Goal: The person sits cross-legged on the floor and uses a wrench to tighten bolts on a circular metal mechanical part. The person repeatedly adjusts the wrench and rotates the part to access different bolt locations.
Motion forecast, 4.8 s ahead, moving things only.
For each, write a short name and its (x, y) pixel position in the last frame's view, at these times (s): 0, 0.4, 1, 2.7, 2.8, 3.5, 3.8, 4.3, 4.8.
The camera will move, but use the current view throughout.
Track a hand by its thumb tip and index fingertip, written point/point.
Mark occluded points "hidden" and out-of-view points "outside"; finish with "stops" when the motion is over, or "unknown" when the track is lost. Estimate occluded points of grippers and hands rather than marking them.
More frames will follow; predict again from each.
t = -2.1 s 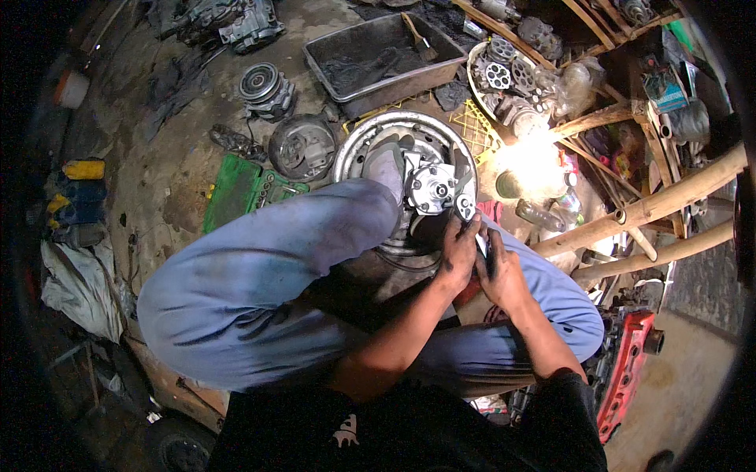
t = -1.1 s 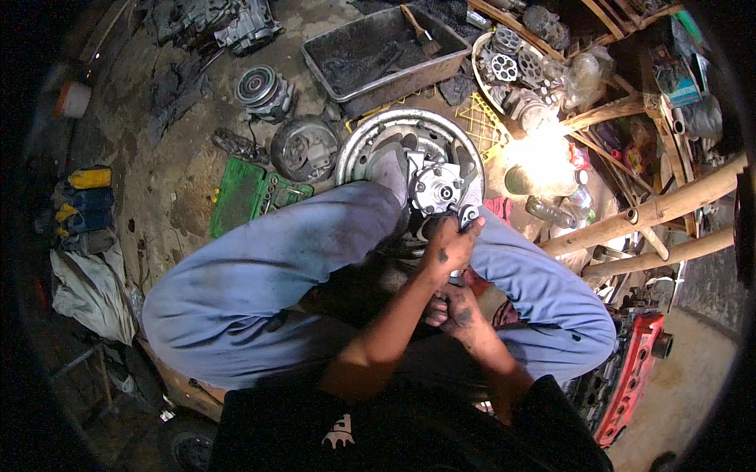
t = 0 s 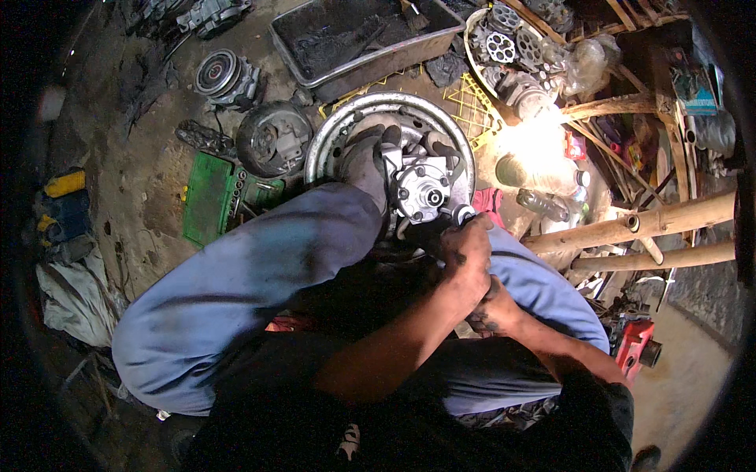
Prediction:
chrome ratchet wrench: (475, 257) (483, 249) (491, 237) (507, 267) (504, 267) (500, 243) (494, 228) (488, 216) (491, 210)
left hand: (487, 219)/(476, 231) (495, 212)/(485, 227) (497, 193)/(494, 207) (416, 164)/(429, 171) stops
right hand: (460, 300)/(461, 295) (475, 297)/(472, 282) (486, 283)/(488, 266) (509, 258)/(484, 261) (506, 258)/(482, 262) (501, 221)/(492, 247) (492, 209)/(483, 229) (476, 213)/(481, 221) (473, 207)/(485, 207)

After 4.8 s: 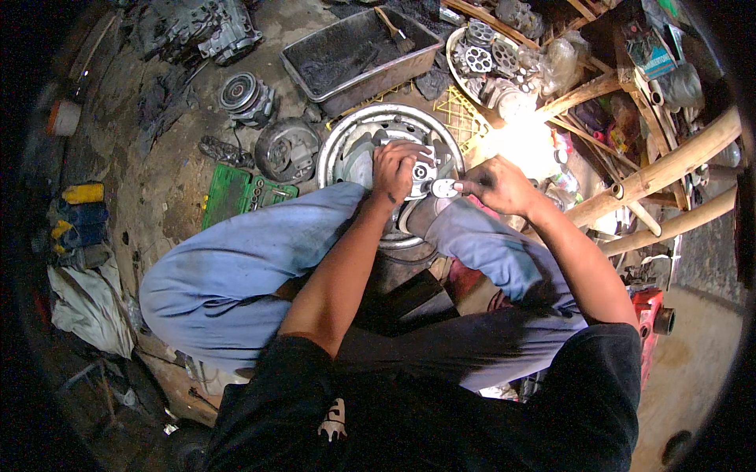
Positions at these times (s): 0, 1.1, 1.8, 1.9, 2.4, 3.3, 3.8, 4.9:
chrome ratchet wrench: (476, 188) (483, 205) (483, 216) (481, 216) (479, 227) (467, 209) (482, 157) (438, 161)
round silver compressor housing: (415, 170) (410, 152) (410, 152) (410, 152) (410, 152) (410, 152) (421, 150) (405, 175)
left hand: (412, 158)/(425, 163) (460, 169)/(470, 190) (473, 183)/(475, 196) (471, 183)/(471, 202) (471, 193)/(473, 203) (452, 170)/(442, 200) (429, 120)/(405, 111) (378, 155)/(380, 163)
right hand: (459, 185)/(471, 188) (502, 220)/(502, 212) (498, 232)/(495, 225) (500, 233)/(498, 225) (499, 245)/(497, 239) (463, 233)/(464, 235) (466, 168)/(465, 171) (422, 173)/(429, 175)

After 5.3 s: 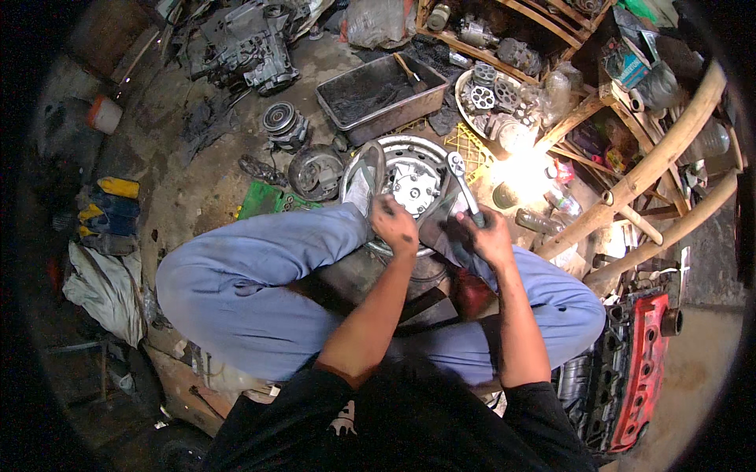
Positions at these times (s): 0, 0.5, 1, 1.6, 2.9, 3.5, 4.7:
chrome ratchet wrench: (469, 197) (461, 225) (467, 235) (465, 226) (470, 236) (470, 233) (466, 247)
left hand: (391, 196)/(392, 198) (425, 205)/(447, 212) (455, 212)/(467, 223) (443, 207)/(453, 210) (452, 207)/(458, 223) (456, 198)/(461, 220) (465, 218)/(460, 227)
right hand: (460, 215)/(468, 211) (467, 235)/(467, 247) (472, 241)/(472, 249) (472, 235)/(475, 224) (487, 249)/(487, 242) (485, 244)/(486, 236) (474, 260)/(483, 249)

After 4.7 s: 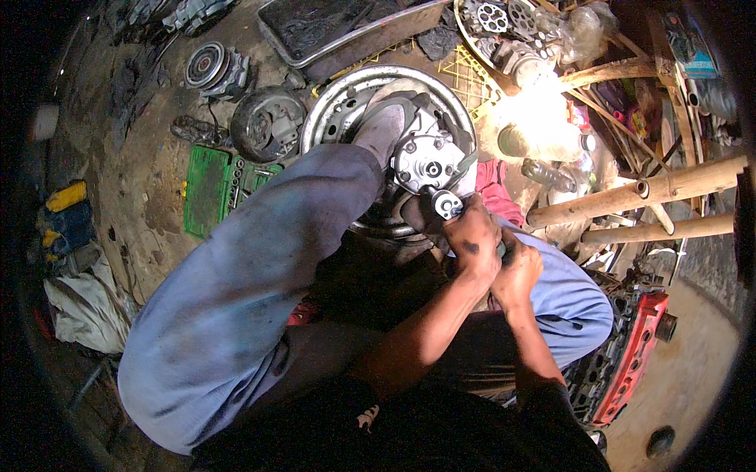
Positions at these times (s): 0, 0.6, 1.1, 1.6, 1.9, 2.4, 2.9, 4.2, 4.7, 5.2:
chrome ratchet wrench: (481, 234) (472, 241) (448, 243) (479, 221) (500, 201) (499, 192) (492, 171) (462, 228) (463, 206) (451, 172)
left hand: (481, 195)/(477, 209) (473, 213)/(472, 210) (465, 212)/(456, 222) (481, 174)/(478, 195) (478, 157)/(489, 183) (469, 159)/(486, 181) (461, 151)/(476, 174) (455, 187)/(457, 201) (456, 175)/(452, 172) (426, 73)/(404, 89)
right hand: (489, 248)/(500, 233) (469, 259)/(483, 250) (432, 268)/(446, 258) (489, 248)/(492, 239) (520, 221)/(516, 204) (519, 205)/(518, 191) (537, 166)/(521, 155) (474, 247)/(473, 237) (478, 226)/(477, 213) (500, 177)/(495, 167)

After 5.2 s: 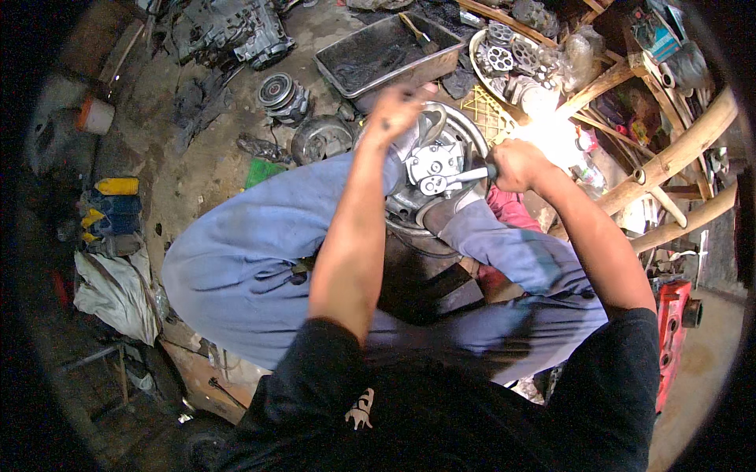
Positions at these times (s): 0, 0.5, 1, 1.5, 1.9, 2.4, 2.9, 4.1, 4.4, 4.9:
chrome ratchet wrench: (469, 176) (474, 196) (503, 144) (519, 189) (533, 185) (509, 218) (520, 206) (513, 190) (512, 200) (508, 209)
round silver compressor housing: (435, 165) (441, 174) (427, 172) (430, 168) (440, 163) (449, 173) stops
left hand: (439, 92)/(428, 108) (456, 158)/(474, 158) (459, 159)/(456, 157) (446, 140)/(439, 148) (425, 135)/(421, 144) (430, 186)/(433, 195) (502, 186)/(512, 196) (490, 169)/(502, 164) (494, 174)/(500, 200) (491, 182)/(498, 198)
right hand: (507, 176)/(504, 170) (503, 201)/(506, 194) (522, 170)/(525, 169) (506, 208)/(512, 222) (515, 206)/(521, 220) (514, 229)/(515, 239) (528, 209)/(531, 216) (519, 199)/(527, 183) (532, 213)/(531, 192) (530, 219)/(526, 203)

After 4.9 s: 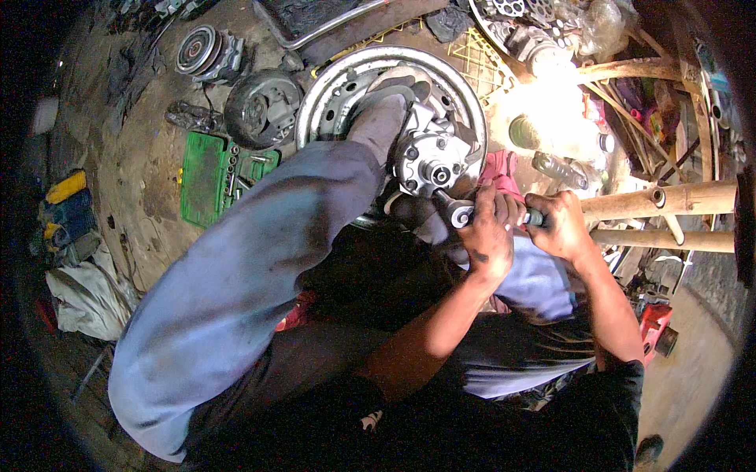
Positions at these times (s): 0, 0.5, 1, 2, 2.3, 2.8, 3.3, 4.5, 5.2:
chrome ratchet wrench: (504, 215) (503, 220) (493, 228) (462, 243) (455, 248) (474, 215) (480, 163) (537, 190) (518, 250)
round silver compressor housing: (431, 162) (431, 162) (431, 162) (431, 162) (431, 162) (431, 162) (431, 162) (417, 145) (422, 146)
left hand: (488, 183)/(494, 207) (485, 187)/(499, 199) (478, 191)/(484, 206) (457, 205)/(463, 206) (453, 206)/(458, 205) (464, 173)/(461, 199) (456, 152)/(467, 157) (442, 157)/(439, 120) (447, 145)/(429, 111)
right hand: (528, 225)/(526, 204) (522, 232)/(522, 216) (511, 245)/(512, 233) (456, 266)/(466, 258) (444, 268)/(453, 264) (497, 239)/(498, 220) (516, 143)/(509, 129) (528, 219)/(537, 211) (528, 267)/(498, 268)

